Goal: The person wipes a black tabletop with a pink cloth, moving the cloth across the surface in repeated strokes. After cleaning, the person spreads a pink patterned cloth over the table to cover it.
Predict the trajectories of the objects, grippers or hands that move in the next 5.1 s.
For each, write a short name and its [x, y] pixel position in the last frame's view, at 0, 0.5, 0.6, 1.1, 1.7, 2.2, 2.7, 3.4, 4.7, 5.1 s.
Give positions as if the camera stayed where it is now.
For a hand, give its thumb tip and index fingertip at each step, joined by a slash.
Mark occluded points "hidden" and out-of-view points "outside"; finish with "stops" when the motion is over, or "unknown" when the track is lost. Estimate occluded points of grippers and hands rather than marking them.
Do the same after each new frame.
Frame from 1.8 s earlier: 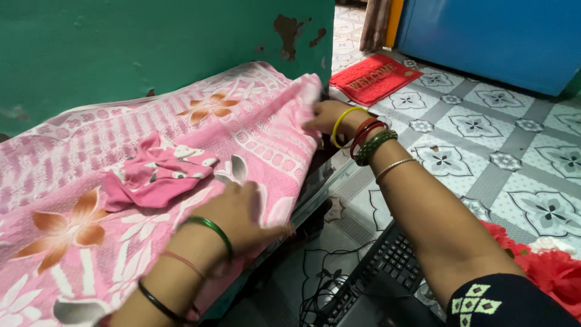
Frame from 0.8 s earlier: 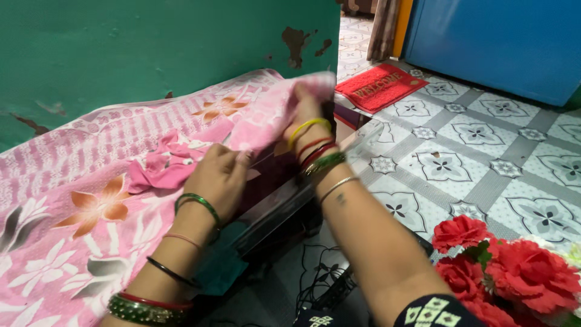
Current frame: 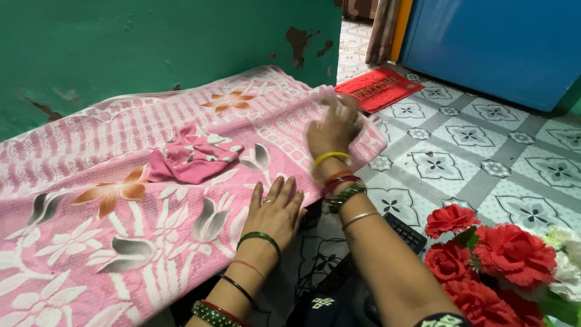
pink floral tablecloth: [145, 162] [137, 164] [139, 161] [144, 152] [139, 160] [142, 161] [155, 171] [156, 164] [199, 133] [204, 131]
left hand: [306, 213]/[300, 189] [252, 222]/[236, 178] [252, 231]/[235, 186] [158, 183]/[145, 148] [121, 202]/[97, 182] [125, 201]/[101, 180] [74, 186]/[75, 173] [59, 158]/[33, 162] [253, 130]/[238, 110] [250, 126]/[233, 108]
right hand: [315, 125]/[322, 100] [288, 150]/[303, 130] [290, 152]/[307, 132] [246, 130]/[260, 114] [214, 110]/[221, 97] [163, 142]/[177, 123] [120, 147]/[129, 128] [108, 120]/[130, 114] [234, 102]/[243, 86] [234, 101]/[241, 83]

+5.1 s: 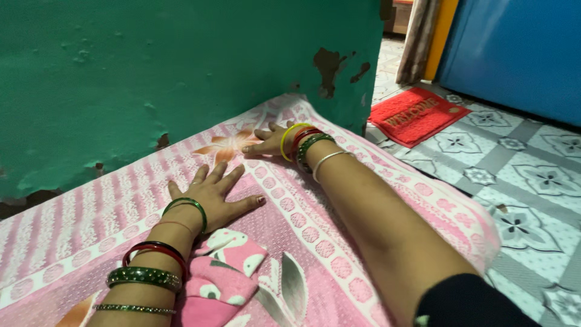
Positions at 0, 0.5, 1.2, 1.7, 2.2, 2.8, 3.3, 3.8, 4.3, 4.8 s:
pink floral tablecloth: [182, 232] [157, 232] [150, 233] [147, 243] [109, 276] [122, 281] stops
small pink wiping cloth: [221, 280] [221, 280] [221, 280] [221, 280] [221, 280] [202, 188] [150, 243] outside [256, 150] [90, 221]
left hand: [261, 203]/[239, 168] [295, 236]/[274, 186] outside/[370, 250] [389, 309]/[367, 241] outside outside outside outside outside outside
right hand: [242, 158]/[254, 129] [325, 206]/[341, 170] [359, 193]/[364, 160] [336, 223]/[327, 190] [225, 254]/[230, 199] [143, 274]/[152, 256] outside outside [219, 269]/[209, 212] outside/[33, 279]

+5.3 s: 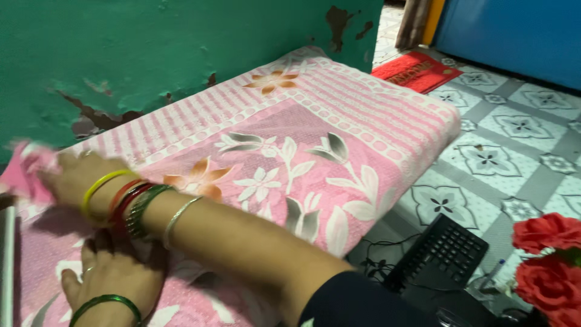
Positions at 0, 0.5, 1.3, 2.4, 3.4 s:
small pink wiping cloth: [33, 173] [238, 94] [295, 97] [355, 99] [346, 92]
left hand: [163, 249]/[117, 224] [158, 240]/[101, 232] [156, 249]/[102, 241] [163, 237]/[113, 227] [328, 204]/[313, 175]
right hand: [87, 205]/[71, 180] [238, 134]/[237, 103] [295, 137]/[293, 107] [359, 128]/[359, 106] [348, 101]/[346, 86]

